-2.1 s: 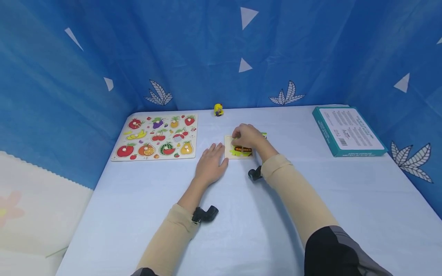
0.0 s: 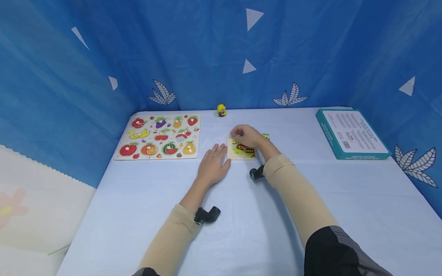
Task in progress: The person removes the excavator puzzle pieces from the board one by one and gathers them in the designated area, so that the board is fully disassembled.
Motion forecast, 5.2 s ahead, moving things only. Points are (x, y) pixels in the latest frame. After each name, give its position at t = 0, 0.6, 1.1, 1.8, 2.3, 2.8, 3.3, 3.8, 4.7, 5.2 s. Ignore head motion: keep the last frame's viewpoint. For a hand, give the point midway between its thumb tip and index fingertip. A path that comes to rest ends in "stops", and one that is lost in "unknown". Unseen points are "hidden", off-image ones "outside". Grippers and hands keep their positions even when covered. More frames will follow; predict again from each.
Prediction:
yellow-green puzzle piece with cab window: (238, 140) (238, 138) (237, 134) (263, 131) (280, 135) stops
right hand: (232, 136) (234, 133) (235, 132) (262, 128) (278, 133) (279, 134) (280, 137) (264, 135) (240, 143) (238, 143)

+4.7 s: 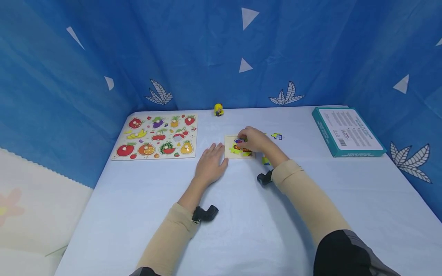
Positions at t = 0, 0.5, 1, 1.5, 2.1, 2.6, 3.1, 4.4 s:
purple and red puzzle piece: (239, 142) (238, 141) (237, 141) (238, 139) (238, 139) (237, 141) (237, 141) (273, 143)
right hand: (237, 142) (235, 142) (235, 141) (236, 139) (236, 139) (234, 142) (234, 141) (270, 145)

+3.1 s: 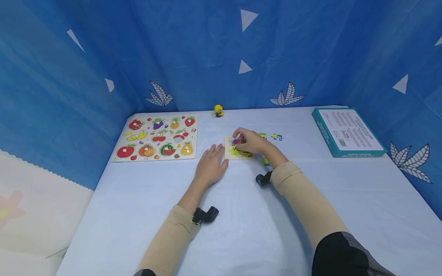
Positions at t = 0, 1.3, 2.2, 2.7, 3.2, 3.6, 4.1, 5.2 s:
purple and red puzzle piece: (237, 142) (273, 144) (280, 146) stops
right hand: (234, 142) (270, 145) (279, 146) (279, 147) (278, 146) (263, 145) (238, 150) (233, 152)

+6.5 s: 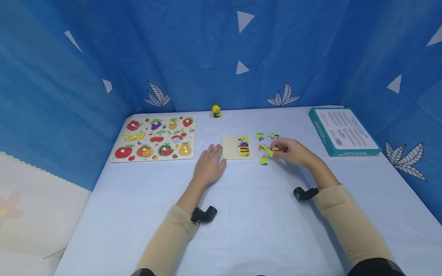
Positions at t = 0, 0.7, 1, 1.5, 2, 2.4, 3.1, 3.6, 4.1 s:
mostly lime-green puzzle piece: (270, 153) (278, 161) stops
yellow-green corner puzzle piece with purple patch: (243, 140) (243, 140) (243, 140) (243, 140) (243, 140) (243, 140) (243, 140) (243, 136) (262, 131)
right hand: (272, 153) (279, 162) (279, 162) (279, 164) (264, 150) (245, 143) (241, 141) (241, 137) (262, 131)

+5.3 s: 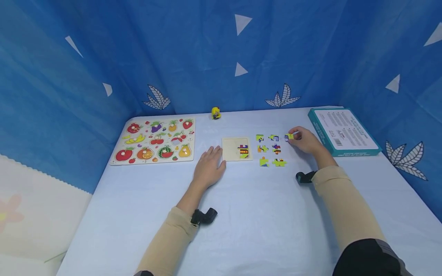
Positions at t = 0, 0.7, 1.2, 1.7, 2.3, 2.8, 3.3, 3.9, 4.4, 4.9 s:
right hand: (291, 137) (290, 139) (282, 135) (251, 144) (243, 150) (243, 150) (243, 149) stops

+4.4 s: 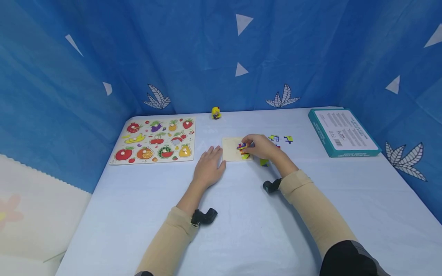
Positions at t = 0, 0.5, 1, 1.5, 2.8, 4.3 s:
red and purple striped puzzle piece: (243, 147) (246, 145) (262, 143) (283, 148) (291, 150) (291, 151)
right hand: (242, 147) (244, 146) (262, 145) (286, 148) (294, 151) (246, 152)

